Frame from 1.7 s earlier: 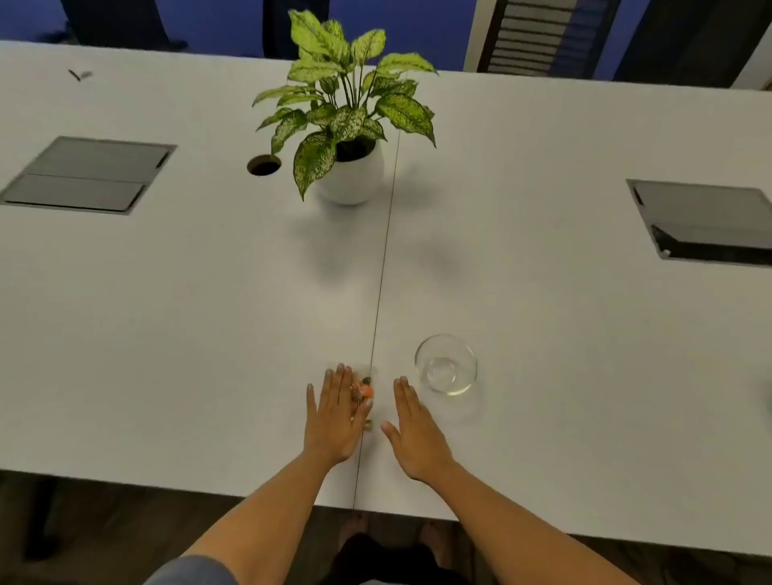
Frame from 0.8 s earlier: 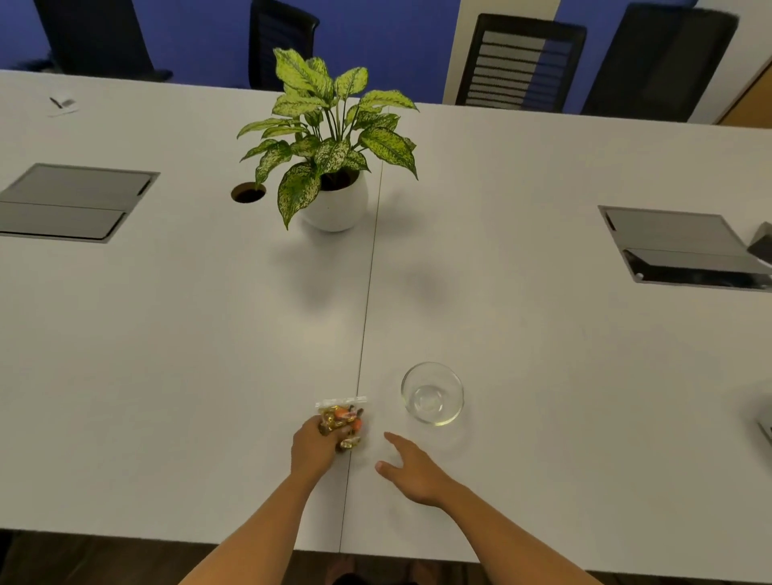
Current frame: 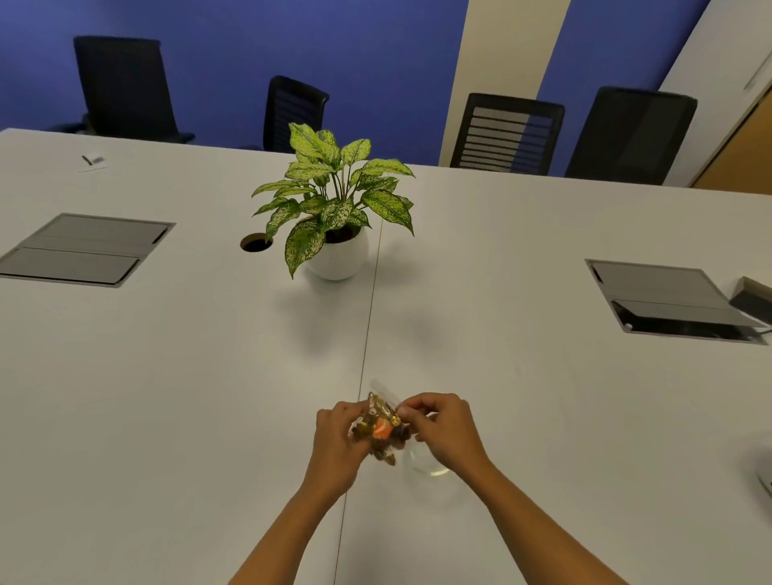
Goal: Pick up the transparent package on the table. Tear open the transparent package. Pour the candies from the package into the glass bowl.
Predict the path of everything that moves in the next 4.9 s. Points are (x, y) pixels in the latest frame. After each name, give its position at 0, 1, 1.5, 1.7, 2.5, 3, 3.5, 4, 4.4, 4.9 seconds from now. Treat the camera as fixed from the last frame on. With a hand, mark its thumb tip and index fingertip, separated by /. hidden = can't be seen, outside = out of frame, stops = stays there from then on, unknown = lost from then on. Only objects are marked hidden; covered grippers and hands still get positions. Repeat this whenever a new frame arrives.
transparent plastic bag: (382, 423) (386, 408) (379, 421) (384, 428) (395, 423) (401, 421) (407, 422) (408, 412) (392, 409) (393, 417)
bunch of wrapped candies: (382, 431) hidden hidden hidden hidden (400, 423) (407, 420) (408, 408) (388, 412) (393, 425)
left hand: (381, 431)/(374, 400) (381, 403)/(392, 404) (374, 403)/(387, 409) (374, 410)/(392, 416) (388, 401)/(396, 409) (385, 398)/(399, 400) (383, 401)/(384, 411) (393, 392)/(387, 402) (349, 382)/(365, 401) (384, 402)/(387, 408)
right hand: (400, 410)/(396, 411) (390, 420)/(388, 405) (376, 425)/(383, 408) (374, 431)/(382, 418) (400, 406)/(395, 411) (418, 403)/(405, 408) (420, 402)/(427, 404) (428, 382)/(424, 379) (405, 381)/(403, 379) (421, 389)/(420, 387)

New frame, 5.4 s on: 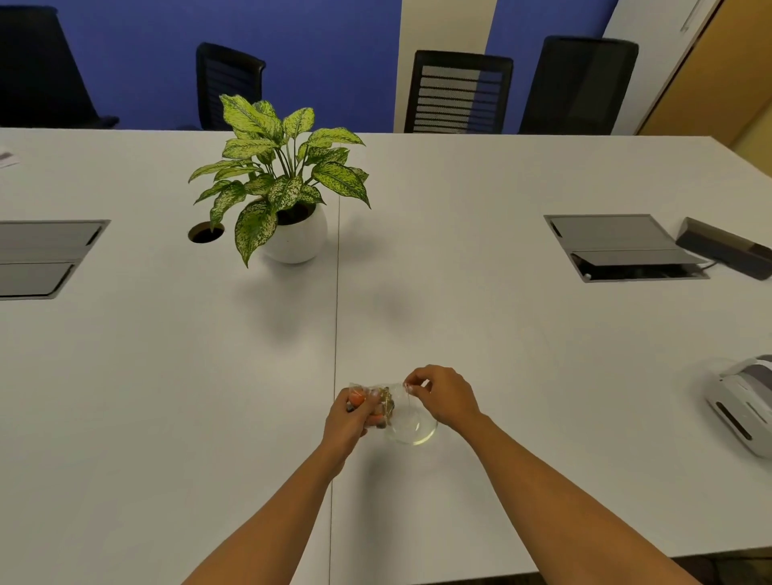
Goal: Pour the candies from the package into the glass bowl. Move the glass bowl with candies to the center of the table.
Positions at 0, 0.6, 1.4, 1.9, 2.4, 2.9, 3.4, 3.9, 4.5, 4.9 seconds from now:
transparent plastic bag: (379, 404) (391, 399) (398, 398) (398, 396) (403, 389) (402, 389) (390, 389) (329, 445) (329, 461) (328, 457)
bunch of wrapped candies: (370, 405) (383, 400) (397, 405) (403, 414) stops
left hand: (376, 389)/(370, 392) (388, 407)/(378, 383) (393, 402)/(383, 374) (380, 396)/(381, 374) (389, 380)/(395, 357) (368, 384)/(377, 382) (371, 379)/(370, 383) (321, 465)/(306, 437) (339, 521)/(337, 479) (341, 526)/(338, 481)
right hand: (408, 386)/(405, 386) (419, 391)/(416, 387) (422, 396)/(419, 392) (423, 398)/(420, 394) (428, 399)/(425, 395) (430, 393)/(428, 391) (416, 386)/(414, 386) (359, 437)/(346, 437) (363, 458)/(346, 424) (361, 487)/(348, 455)

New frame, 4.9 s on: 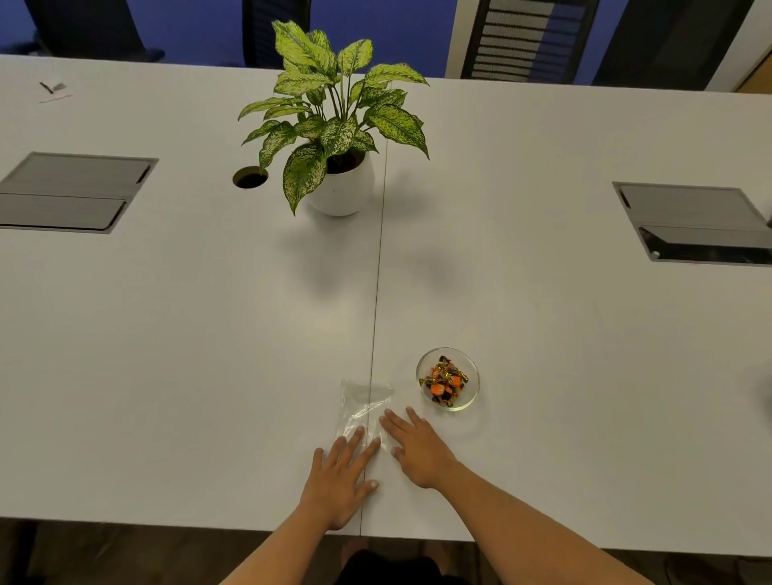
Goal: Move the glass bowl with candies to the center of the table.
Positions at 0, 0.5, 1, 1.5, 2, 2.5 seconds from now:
clear glass bowl: (448, 379) (448, 379) (448, 379) (443, 350) (467, 242) (454, 188)
bunch of wrapped candies: (444, 381) (444, 381) (445, 381) (441, 352) (467, 245) (455, 189)
left hand: (375, 477)/(373, 435) (411, 397)/(411, 371) (441, 404)/(419, 368) (438, 376)/(423, 335) (464, 262)/(443, 235) (454, 204)/(438, 191)
right hand: (395, 443)/(384, 412) (446, 379)/(437, 371) (462, 390)/(473, 370) (466, 361)/(477, 342) (496, 239)/(497, 237) (475, 177)/(472, 181)

